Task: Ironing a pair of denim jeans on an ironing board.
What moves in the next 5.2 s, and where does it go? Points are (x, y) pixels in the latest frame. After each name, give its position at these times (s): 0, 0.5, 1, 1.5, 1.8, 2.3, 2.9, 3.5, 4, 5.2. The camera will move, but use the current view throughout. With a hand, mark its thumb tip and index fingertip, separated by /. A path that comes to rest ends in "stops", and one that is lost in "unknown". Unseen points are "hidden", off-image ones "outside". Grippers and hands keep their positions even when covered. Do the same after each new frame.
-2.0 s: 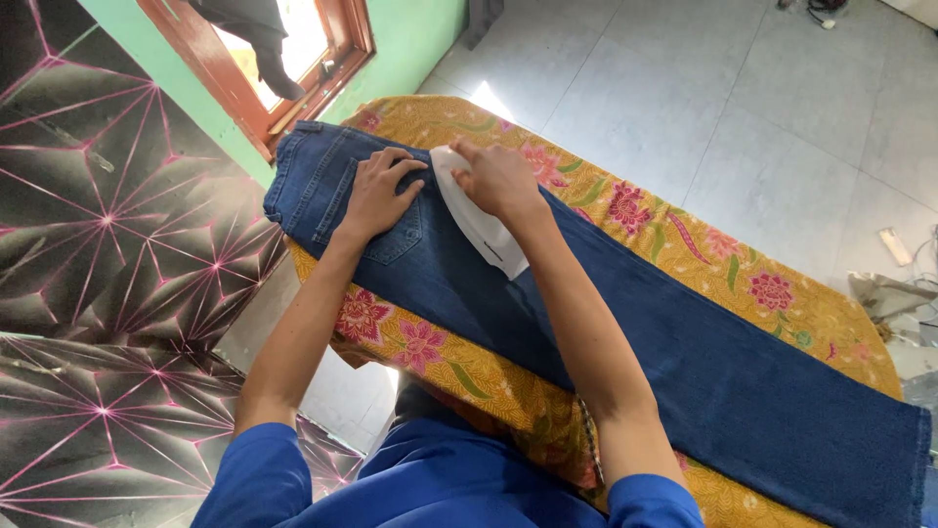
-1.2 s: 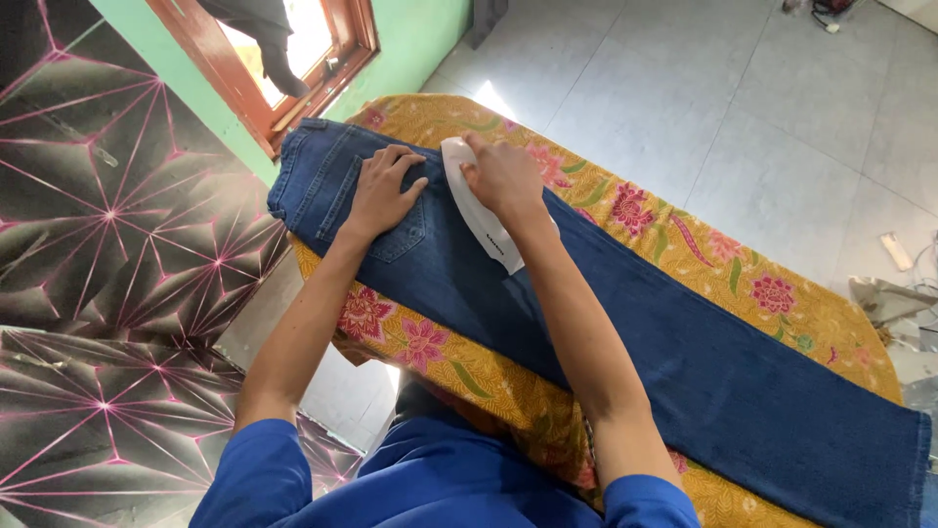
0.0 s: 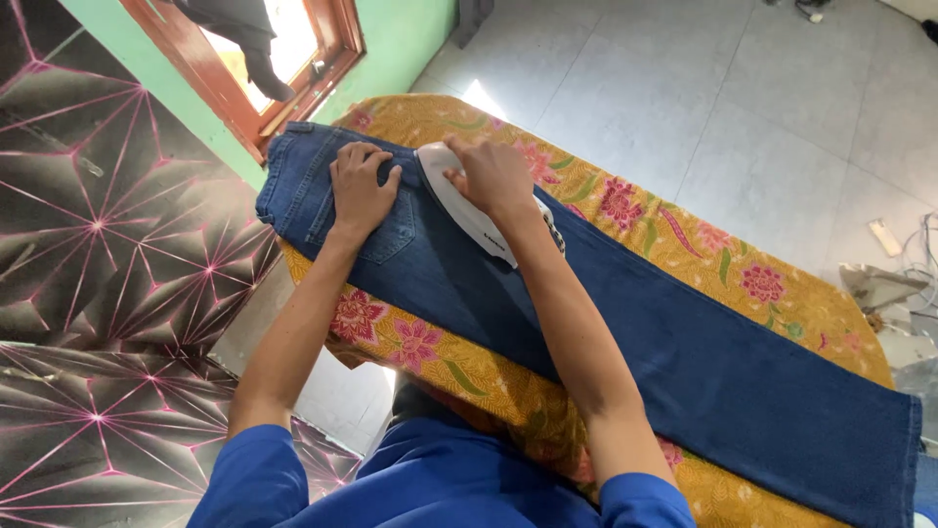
white clothes iron: (471, 202) (467, 208) (465, 207) (475, 200) (467, 204) (471, 200) (467, 202) (467, 197) (469, 198) (639, 359)
left hand: (398, 171)/(390, 159) (399, 172)/(392, 159) (400, 171)/(394, 160) (400, 172)/(392, 159) (400, 174)/(392, 160) (401, 175)/(393, 161) (400, 175)/(393, 159) (402, 172)/(393, 159) (398, 171)/(391, 156) (426, 180)/(423, 154)
right hand: (445, 175)/(448, 142) (440, 185)/(441, 149) (435, 194)/(440, 162) (443, 162)/(469, 151) (439, 179)/(462, 162) (443, 165)/(468, 154) (442, 173)/(464, 159) (447, 168)/(467, 152) (452, 164)/(473, 152) (632, 330)/(651, 307)

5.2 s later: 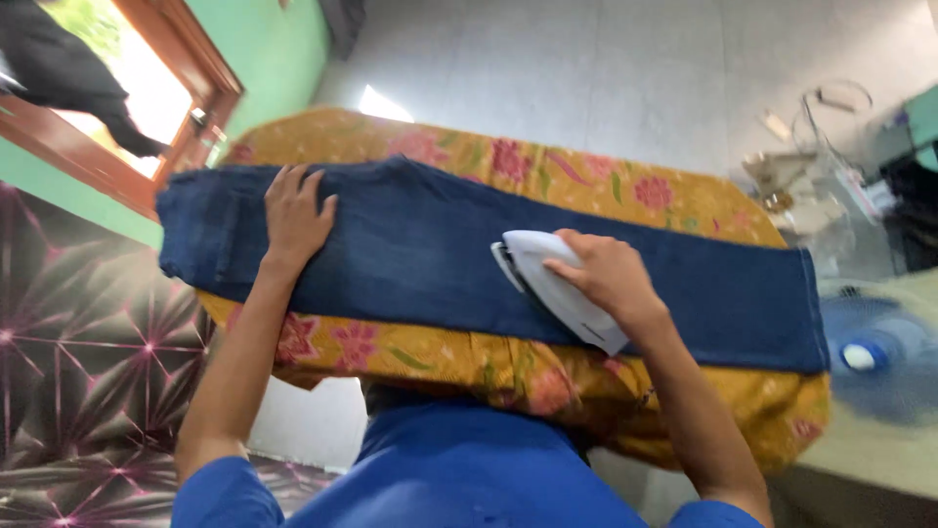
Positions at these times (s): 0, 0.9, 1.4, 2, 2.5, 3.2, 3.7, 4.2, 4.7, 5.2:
white clothes iron: (561, 287) (518, 259) (542, 285) (531, 265) (520, 254) (530, 284) (518, 272) (533, 275) (589, 306) (512, 262)
left hand: (325, 196)/(313, 173) (447, 206)/(441, 174) stops
right hand: (545, 264)/(558, 239) (493, 234)/(513, 213) (519, 257)/(538, 243) (507, 235)/(531, 223) (496, 223)/(521, 215) (503, 257)/(526, 247) (489, 245)/(506, 223) (507, 251)/(507, 220) (565, 288)/(563, 251) (484, 245)/(486, 209)

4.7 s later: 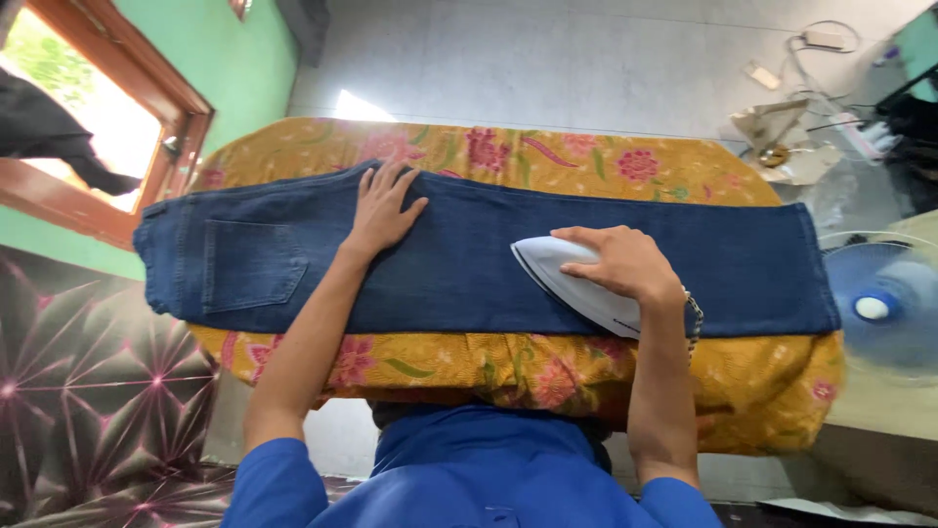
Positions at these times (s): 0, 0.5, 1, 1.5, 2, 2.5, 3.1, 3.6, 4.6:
white clothes iron: (585, 283) (500, 249) (521, 255) (624, 286) (546, 236) (530, 226) (616, 272) (571, 233) (649, 275)
left hand: (424, 200)/(415, 169) (422, 200)/(414, 168) (421, 202)/(413, 171) (423, 201)/(416, 169) (420, 201)/(413, 170) (419, 197)/(411, 166) (422, 197)/(415, 165) (423, 198)/(415, 167) (559, 258)/(567, 224)
right hand: (557, 268)/(550, 231) (469, 236)/(466, 199) (491, 237)/(483, 202) (600, 261)/(599, 225) (511, 213)/(512, 179) (499, 197)/(505, 163) (591, 245)/(603, 212) (543, 208)/(550, 181) (652, 264)/(659, 219)

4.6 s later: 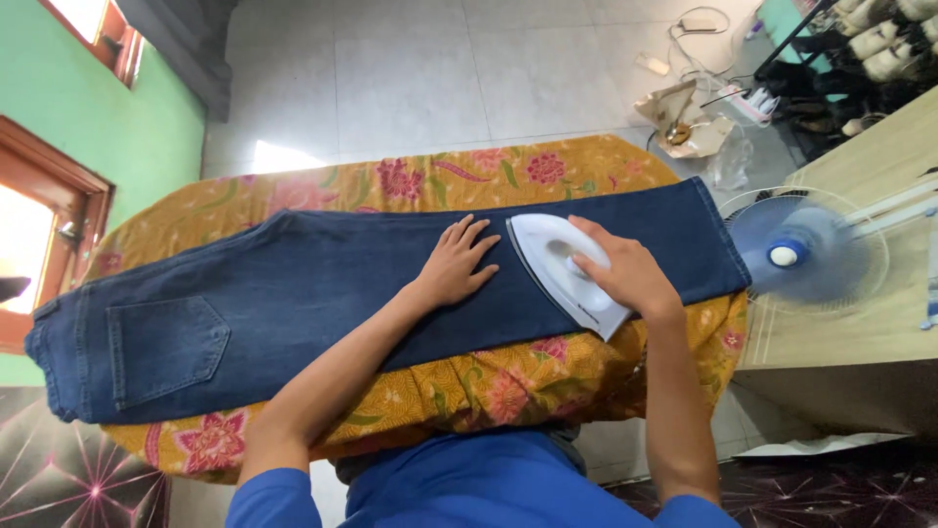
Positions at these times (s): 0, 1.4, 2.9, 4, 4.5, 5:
white clothes iron: (575, 270) (590, 262) (620, 242) (643, 246) (653, 285) (650, 234)
right hand: (574, 260)/(572, 217) (587, 238)/(596, 199) (616, 215)/(623, 179) (644, 215)/(655, 182) (648, 256)/(653, 224) (650, 197)/(659, 170)

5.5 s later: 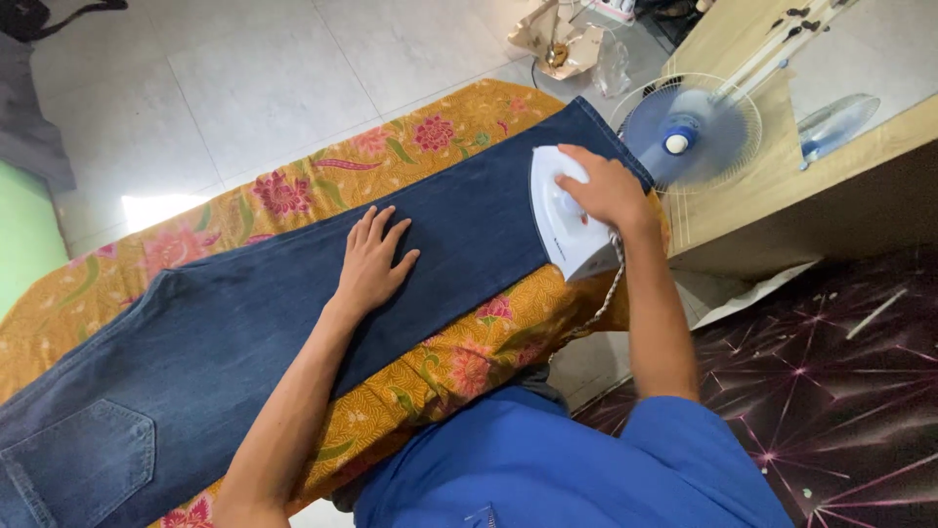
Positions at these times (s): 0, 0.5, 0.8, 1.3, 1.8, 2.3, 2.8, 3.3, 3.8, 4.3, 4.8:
white clothes iron: (572, 210) (576, 185) (572, 160) (586, 223) (583, 170) (584, 187) (593, 214) (575, 156) (601, 210) (564, 177) (562, 188)
right hand: (558, 181)/(561, 148) (569, 144)/(572, 119) (562, 123)/(565, 97) (575, 185)/(584, 157) (570, 132)/(577, 106) (570, 152)/(572, 122) (581, 178)/(589, 150) (566, 114)/(572, 90) (591, 199)/(571, 155) (561, 153)/(554, 118) (560, 165)/(557, 147)

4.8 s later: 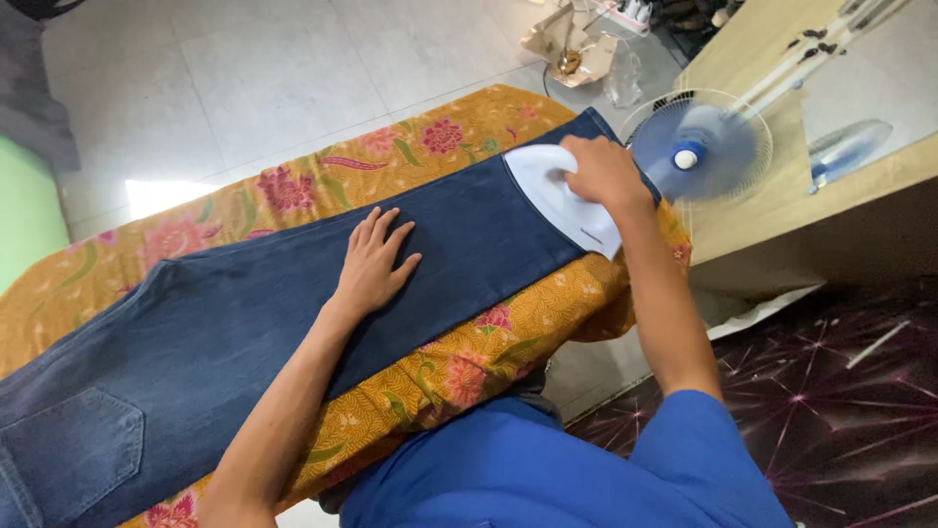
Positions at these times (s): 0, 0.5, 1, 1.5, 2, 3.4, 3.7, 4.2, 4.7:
white clothes iron: (567, 197) (557, 210) (479, 194) (521, 204) (481, 205) (673, 211) (663, 218) (597, 202) (621, 194)
left hand: (417, 256)/(409, 223) (418, 257)/(410, 223) (415, 259)/(406, 225) (412, 259)/(404, 225) (412, 258)/(405, 225) (414, 256)/(412, 231) (414, 257)/(412, 232) (416, 259)/(414, 234) (436, 255)/(433, 229)
right hand: (567, 174)/(564, 155) (556, 191)/(541, 175) (479, 172)/(470, 158) (525, 184)/(515, 169) (483, 185)/(471, 170) (693, 238)/(722, 213) (680, 238)/(694, 215) (617, 193)/(628, 182) (654, 178)/(650, 160)

